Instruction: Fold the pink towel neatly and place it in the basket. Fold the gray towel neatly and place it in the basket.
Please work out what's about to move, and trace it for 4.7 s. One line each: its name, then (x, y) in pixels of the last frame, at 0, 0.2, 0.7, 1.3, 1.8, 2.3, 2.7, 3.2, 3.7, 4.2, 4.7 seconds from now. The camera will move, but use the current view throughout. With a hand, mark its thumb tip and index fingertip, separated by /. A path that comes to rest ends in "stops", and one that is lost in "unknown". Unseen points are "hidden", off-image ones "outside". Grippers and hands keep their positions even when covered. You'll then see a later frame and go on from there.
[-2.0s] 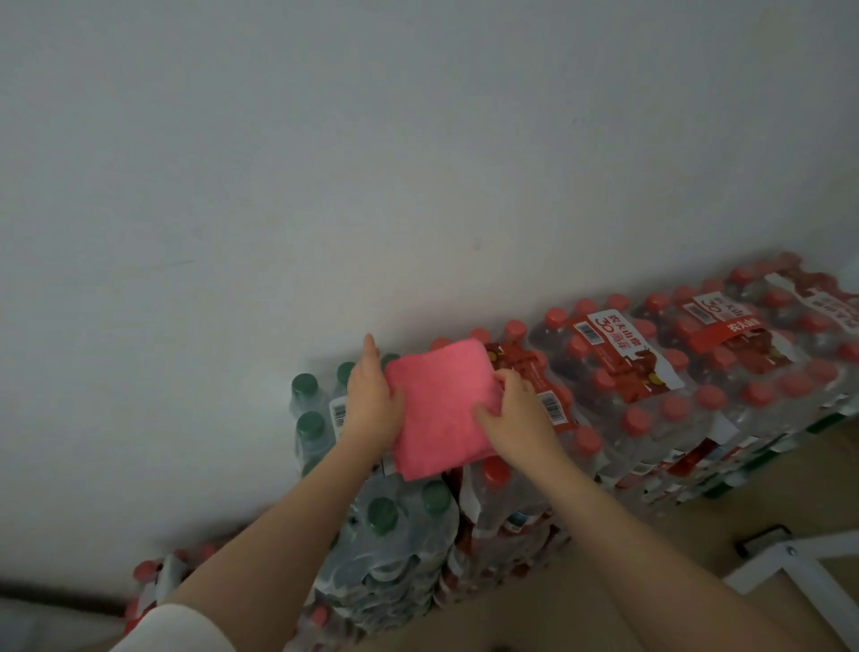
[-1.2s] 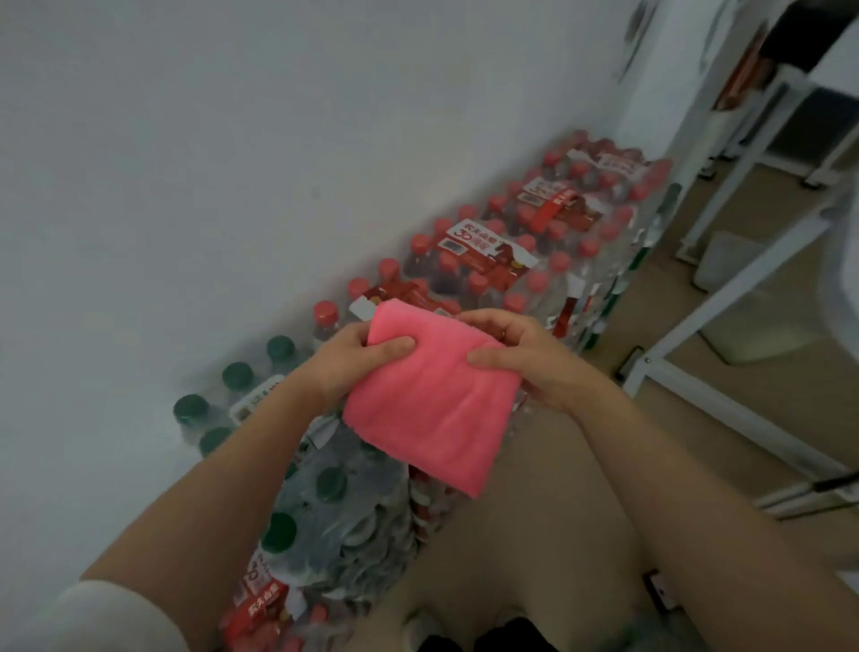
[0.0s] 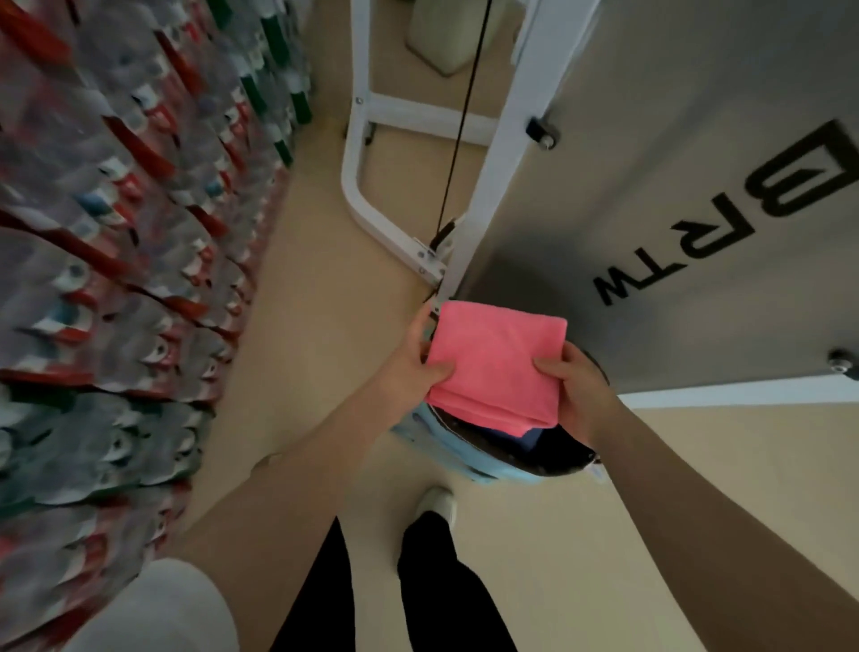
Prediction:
pink towel: (497, 366) (511, 384) (523, 381) (516, 385) (494, 505) hidden hidden hidden hidden hidden hidden
left hand: (454, 364)/(433, 302) (465, 383)/(481, 338) (501, 384)/(506, 350) (464, 398)/(460, 368) (4, 415)/(42, 378) outside unknown
right hand: (530, 364)/(534, 338) (539, 403)/(560, 362) (552, 399)/(561, 357) (539, 375)/(537, 349) (198, 255)/(202, 263) outside unknown

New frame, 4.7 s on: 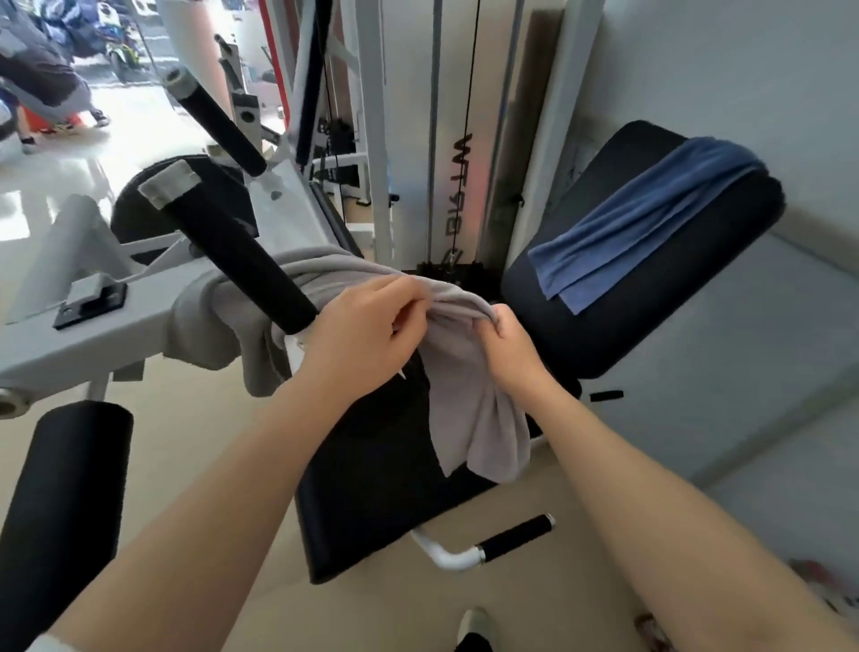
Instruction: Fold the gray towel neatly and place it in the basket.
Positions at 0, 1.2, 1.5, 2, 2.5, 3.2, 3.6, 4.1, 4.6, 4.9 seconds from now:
gray towel: (436, 329) outside hidden hidden hidden hidden hidden hidden hidden hidden
left hand: (422, 301)/(425, 310) outside outside unknown
right hand: (478, 309)/(469, 318) outside unknown

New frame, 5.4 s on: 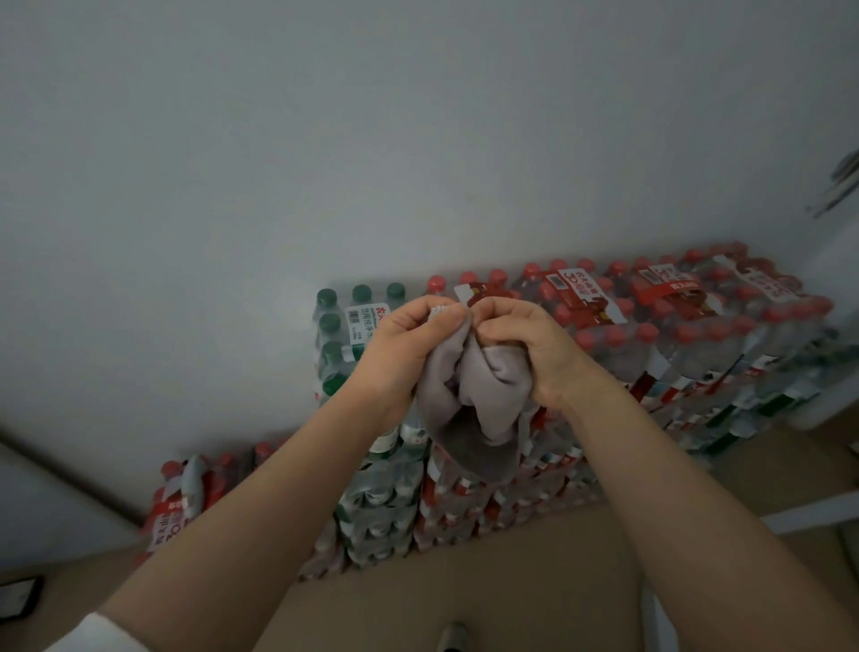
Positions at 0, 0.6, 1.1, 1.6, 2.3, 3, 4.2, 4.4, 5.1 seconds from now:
gray towel: (474, 393) (413, 595) (463, 479) (474, 494) (487, 456) (462, 434) (367, 508) (408, 429) (424, 335)
left hand: (461, 311)/(467, 323) (426, 447)/(431, 468) (422, 392)/(426, 407) (480, 389)/(497, 375) (499, 385)/(511, 368) (439, 343)/(440, 342) (213, 348)/(192, 370) (272, 287)/(260, 296) (313, 349)/(311, 353)
right hand: (475, 334)/(470, 333) (425, 417)/(425, 413) (473, 402)/(477, 422) (464, 373)/(469, 363) (493, 373)/(483, 356) (538, 412)/(528, 398) (584, 448)/(591, 427) (564, 359)/(587, 317) (553, 381)/(546, 360)

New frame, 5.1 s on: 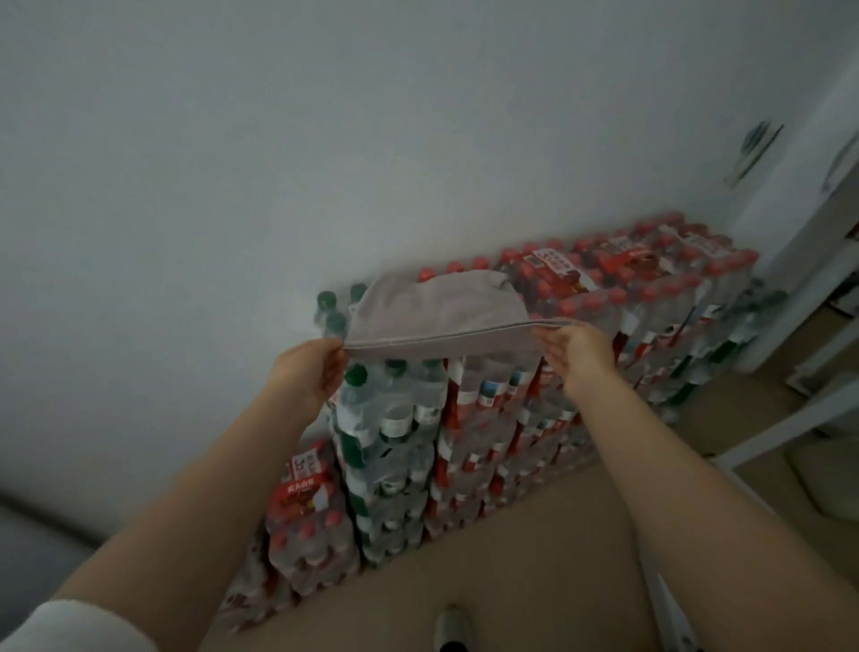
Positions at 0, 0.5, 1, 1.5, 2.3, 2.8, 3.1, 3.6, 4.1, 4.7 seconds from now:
gray towel: (440, 316) (434, 342) (441, 319) (447, 326) (449, 329) (447, 328) (448, 327) (454, 321) (457, 317) (407, 267)
left hand: (341, 341)/(341, 344) (345, 383)/(345, 378) (350, 278)/(351, 279) (386, 289)/(390, 276) (480, 291)/(481, 287) (477, 286)/(485, 282) (495, 281)/(493, 281) (509, 278)/(503, 286) (495, 251)/(504, 262) (386, 185)/(390, 193)
right hand: (555, 341)/(547, 324) (563, 389)/(547, 378) (531, 290)/(526, 285) (504, 296)/(495, 285) (499, 285)/(497, 279) (510, 271)/(504, 274) (512, 268)/(514, 272) (512, 281)/(512, 270) (500, 254)/(499, 266) (436, 249)/(444, 233)

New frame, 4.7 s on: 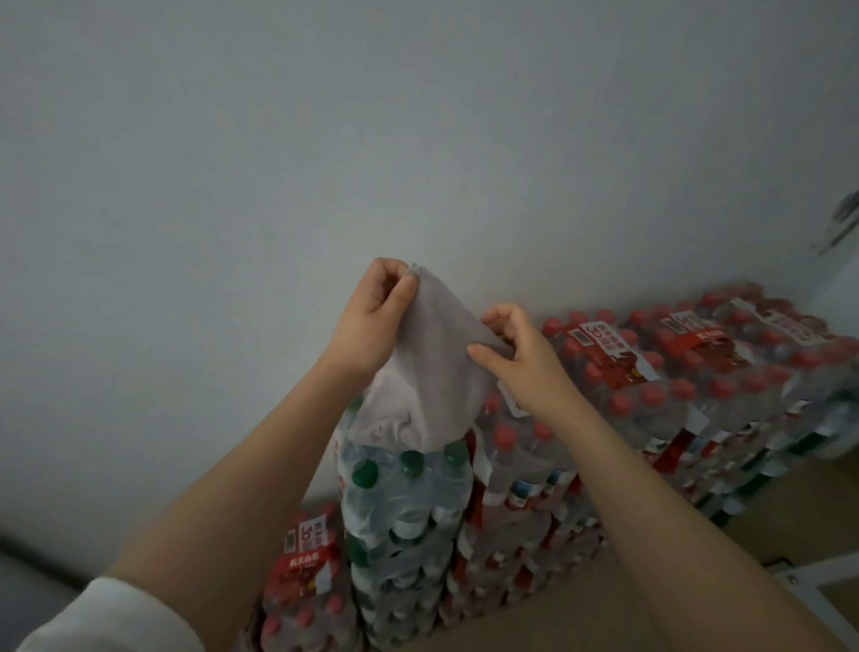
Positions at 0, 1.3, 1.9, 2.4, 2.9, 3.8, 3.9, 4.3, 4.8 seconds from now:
gray towel: (429, 366) (407, 449) (422, 298) (432, 288) (403, 272) (413, 438) (417, 424) (431, 415) (422, 420)
left hand: (411, 272)/(415, 284) (350, 334)/(359, 339) (431, 263)/(434, 235) (391, 252)/(377, 267) (364, 234)/(371, 229) (387, 398)/(391, 394) (393, 376)/(396, 372) (422, 366)/(418, 356) (444, 443)/(402, 370)
right hand: (466, 344)/(477, 323) (492, 331)/(499, 345) (437, 228)/(443, 216) (449, 211)/(454, 200) (465, 226)/(467, 203) (466, 397)/(462, 388) (465, 381)/(460, 374) (444, 368)/(450, 337) (430, 397)/(450, 392)

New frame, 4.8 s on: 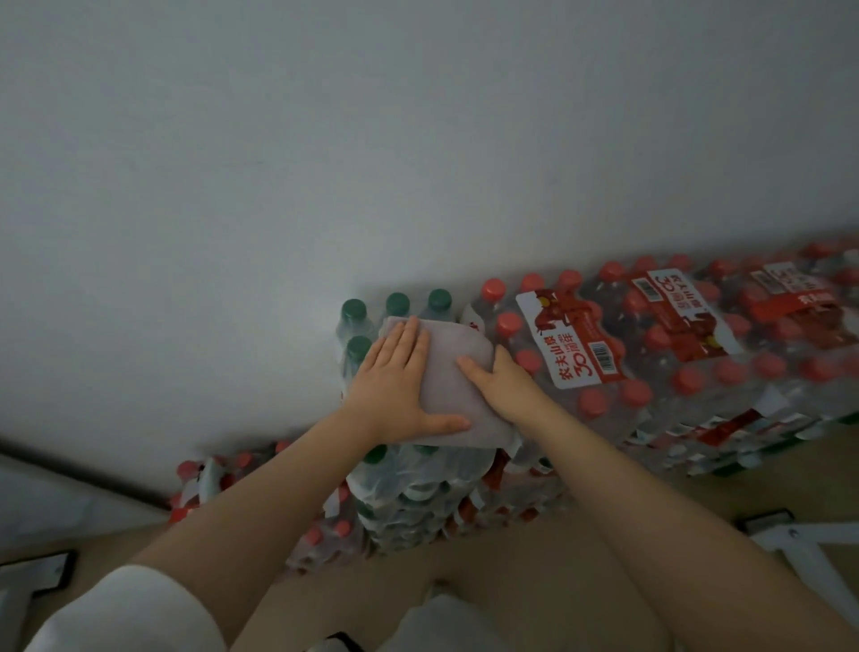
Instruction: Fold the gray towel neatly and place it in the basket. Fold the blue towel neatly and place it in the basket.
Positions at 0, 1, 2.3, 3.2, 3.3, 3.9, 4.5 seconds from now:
gray towel: (446, 386) outside outside outside outside hidden hidden
left hand: (472, 422)/(425, 319) outside/(577, 651) outside outside outside outside outside
right hand: (457, 354)/(480, 346) outside outside outside outside outside outside

